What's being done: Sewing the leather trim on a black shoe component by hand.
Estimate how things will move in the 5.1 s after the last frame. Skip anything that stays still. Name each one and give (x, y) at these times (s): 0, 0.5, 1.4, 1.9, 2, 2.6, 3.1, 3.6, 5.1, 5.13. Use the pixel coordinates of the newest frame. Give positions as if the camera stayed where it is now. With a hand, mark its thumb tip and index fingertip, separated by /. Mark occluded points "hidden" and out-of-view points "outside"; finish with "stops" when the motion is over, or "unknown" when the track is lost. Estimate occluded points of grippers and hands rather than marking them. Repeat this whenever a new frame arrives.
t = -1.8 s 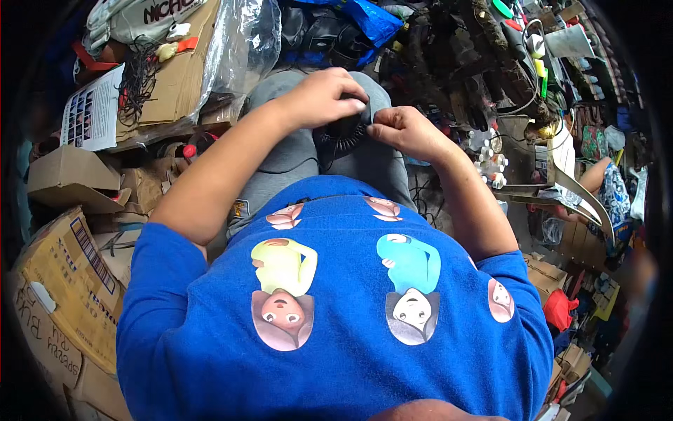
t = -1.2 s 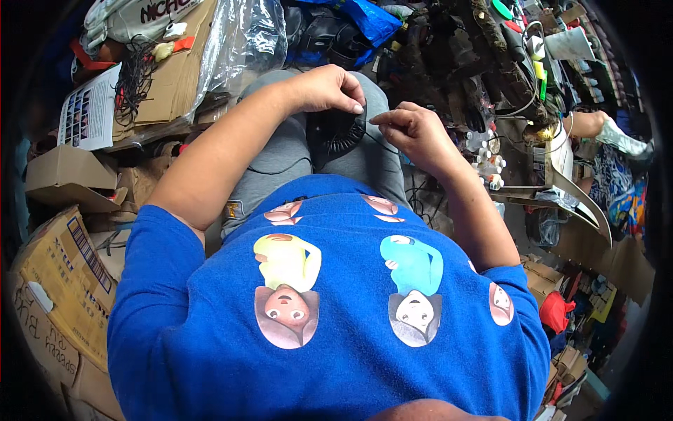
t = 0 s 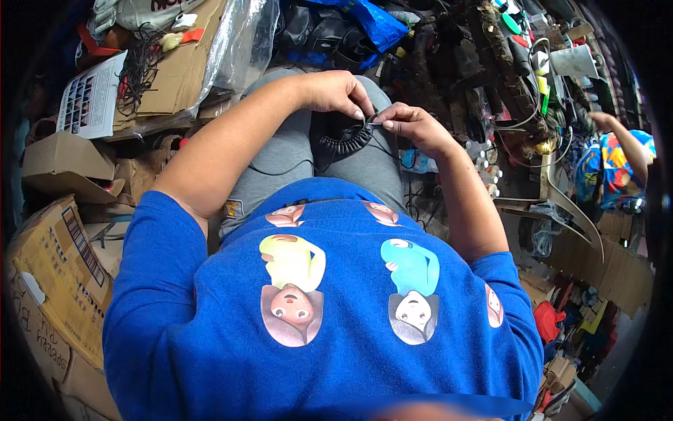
sewing needle with black thread: (371, 123) (367, 122) (341, 143) (278, 101) (232, 93) (360, 125) (359, 126) (356, 123) (364, 117) (363, 117)
left hand: (359, 120)/(369, 117) (357, 121)/(367, 116) (332, 157)/(322, 131) (255, 107)/(256, 104) (204, 84)/(209, 79) (341, 123)/(354, 118) (341, 125)/(355, 122) (344, 131)/(357, 121) (345, 124)/(348, 121) (339, 124)/(343, 121)

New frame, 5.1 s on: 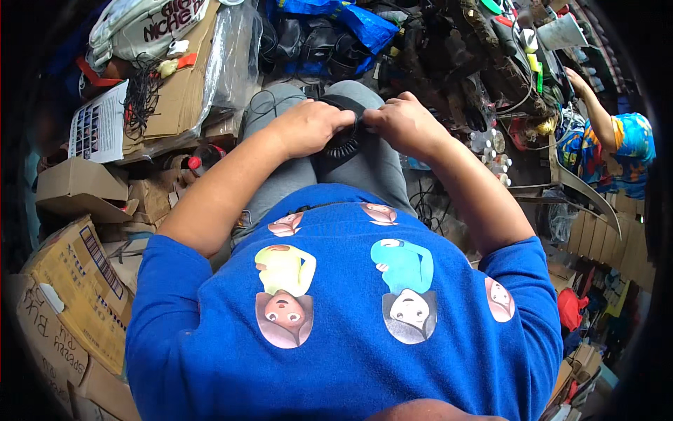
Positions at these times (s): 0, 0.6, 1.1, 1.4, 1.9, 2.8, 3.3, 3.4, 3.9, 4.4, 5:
black leather shoe: (342, 135) (330, 107) (330, 107) (340, 134) (341, 134) (337, 123) (337, 123) (337, 123) (341, 124) (345, 132) (338, 136)
sewing needle with black thread: (359, 119) (374, 116) (415, 135) (386, 122) (369, 127) (424, 109) (418, 143) (418, 141) (365, 80) (370, 116) (374, 131)
left hand: (336, 129)/(340, 125) (365, 135)/(364, 149) (127, 140)/(122, 134) (341, 119)/(348, 104) (358, 123)/(364, 119) (299, 138)/(300, 124) (220, 68)/(222, 92) (215, 74)/(225, 87) (314, 159)/(319, 135) (344, 127)/(344, 122) (362, 125)/(358, 118)
right hand: (377, 129)/(381, 127) (380, 83)/(369, 96) (497, 168)/(494, 159) (399, 125)/(390, 115) (379, 134)/(374, 126) (470, 110)/(459, 113) (445, 152)/(455, 158) (448, 150)/(454, 158) (356, 110)/(362, 99) (368, 118)/(379, 121) (388, 140)/(383, 133)

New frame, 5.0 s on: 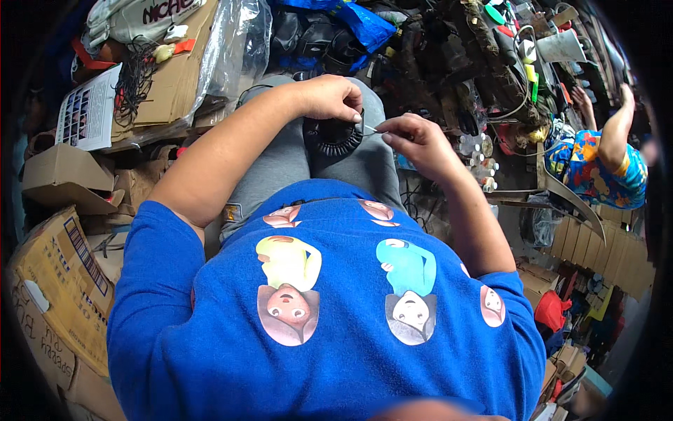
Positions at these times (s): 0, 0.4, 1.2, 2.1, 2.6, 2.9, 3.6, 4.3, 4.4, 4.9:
sewing needle with black thread: (371, 129) (367, 131) (365, 128) (368, 130) (365, 130) (362, 130) (331, 129) (346, 125) stops
left hand: (359, 123)/(354, 115) (355, 120)/(355, 116) (351, 121)/(362, 118) (350, 125)/(363, 119) (348, 124)/(360, 117) (341, 118)/(357, 111) (314, 126)/(319, 120) (326, 125)/(337, 123) (326, 125)/(338, 123) (331, 129)/(341, 124)
right hand: (385, 139)/(380, 131) (379, 135)/(374, 129) (377, 137)/(370, 128) (376, 132)/(369, 129) (372, 136)/(369, 127) (370, 139)/(365, 129) (381, 144)/(364, 130) (379, 135)/(363, 127) (378, 135)/(362, 127) (375, 142)/(362, 129)

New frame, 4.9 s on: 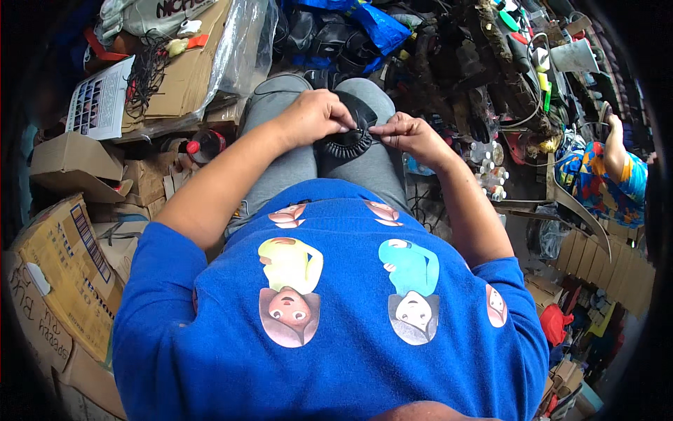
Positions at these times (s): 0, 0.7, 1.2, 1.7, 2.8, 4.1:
sewing needle with black thread: (359, 129) (358, 129) (363, 130) (381, 130) (416, 126) (374, 126)
left hand: (340, 130)/(351, 125) (335, 128)/(349, 123) (352, 130)/(353, 122) (345, 127)/(347, 123) (242, 108)/(246, 105) (363, 125)/(363, 118)
right hand: (384, 144)/(371, 130) (381, 143)/(372, 131) (368, 136)/(372, 132) (389, 141)/(394, 139) (437, 129)/(436, 128) (384, 128)/(382, 123)

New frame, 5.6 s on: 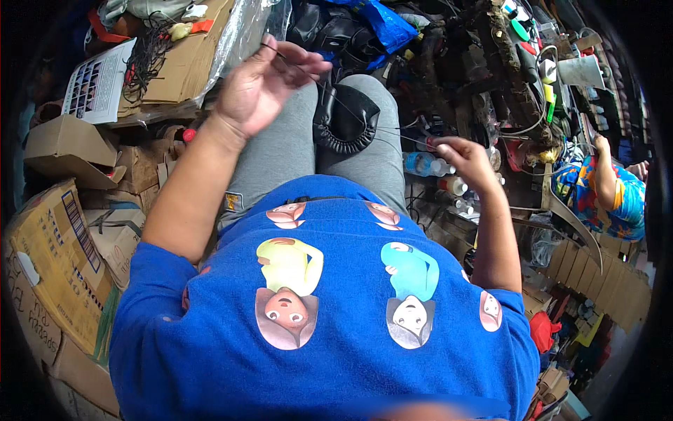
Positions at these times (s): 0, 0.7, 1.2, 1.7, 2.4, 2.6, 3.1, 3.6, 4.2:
black leather shoe: (345, 119) (345, 119) (344, 113) (346, 111) (351, 113) (356, 118) (345, 132) stops
sewing needle with black thread: (414, 139) (267, 114) (340, 108) (326, 97) (342, 111) (386, 147) (380, 128) stops
left hand: (267, 37)/(293, 53) (226, 79)/(228, 52) (323, 141)/(332, 133) (322, 146)/(325, 134) (342, 163)/(344, 146) (344, 148)/(342, 134) (368, 119)/(370, 115) (365, 118)/(376, 118) (363, 122)/(374, 118)
right hand: (444, 147)/(444, 148) (436, 107)/(437, 87) (352, 133)/(368, 133) (364, 136)/(378, 138) (376, 134)/(390, 140) (396, 146)/(405, 154) (392, 136)/(385, 126) (387, 135)/(385, 132) (386, 132)/(380, 127)

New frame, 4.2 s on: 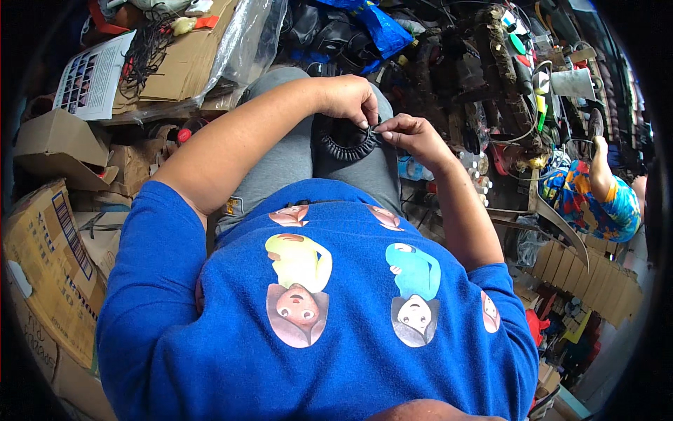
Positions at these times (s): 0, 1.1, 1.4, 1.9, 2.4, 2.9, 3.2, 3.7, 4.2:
sewing needle with black thread: (374, 132) (370, 145) (366, 143) (343, 148) (349, 142) (350, 141) (354, 141) (348, 139) (367, 138)
left hand: (361, 128)/(372, 124) (355, 141)/(367, 138) (352, 140)/(365, 136) (318, 146)/(331, 141) (329, 142)/(339, 141) (330, 140)/(341, 137) (338, 140)/(345, 139) (334, 144)/(339, 136) (338, 137)/(336, 133)
right hand: (383, 138)/(378, 133) (382, 153)/(373, 145) (371, 153)/(368, 144) (377, 167)/(367, 150) (388, 155)/(369, 144) (381, 151)/(368, 143) (379, 153)/(366, 143) (371, 153)/(365, 141) (375, 141)/(379, 141)

